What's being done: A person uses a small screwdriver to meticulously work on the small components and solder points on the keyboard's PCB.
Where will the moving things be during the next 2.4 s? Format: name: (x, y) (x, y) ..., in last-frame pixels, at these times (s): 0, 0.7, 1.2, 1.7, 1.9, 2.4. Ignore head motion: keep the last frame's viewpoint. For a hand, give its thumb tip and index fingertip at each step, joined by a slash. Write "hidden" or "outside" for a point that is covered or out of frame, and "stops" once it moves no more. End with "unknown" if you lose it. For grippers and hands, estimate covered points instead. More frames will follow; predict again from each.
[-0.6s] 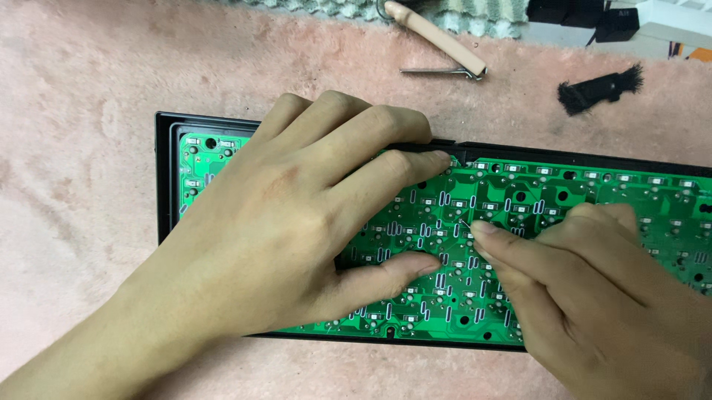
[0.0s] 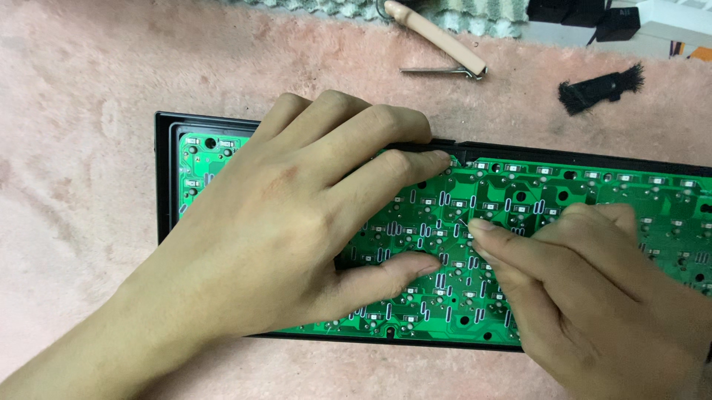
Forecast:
small metal screwdriver: (468, 228) (555, 282) (524, 282) (510, 285) stops
left hand: (444, 263)/(441, 164) (441, 263)/(442, 153) (448, 258)/(445, 152) stops
right hand: (498, 259)/(478, 229) (527, 275)/(512, 233) (497, 242)/(480, 233) (488, 246)/(472, 231) (486, 246)/(471, 234) (483, 266)/(469, 229)

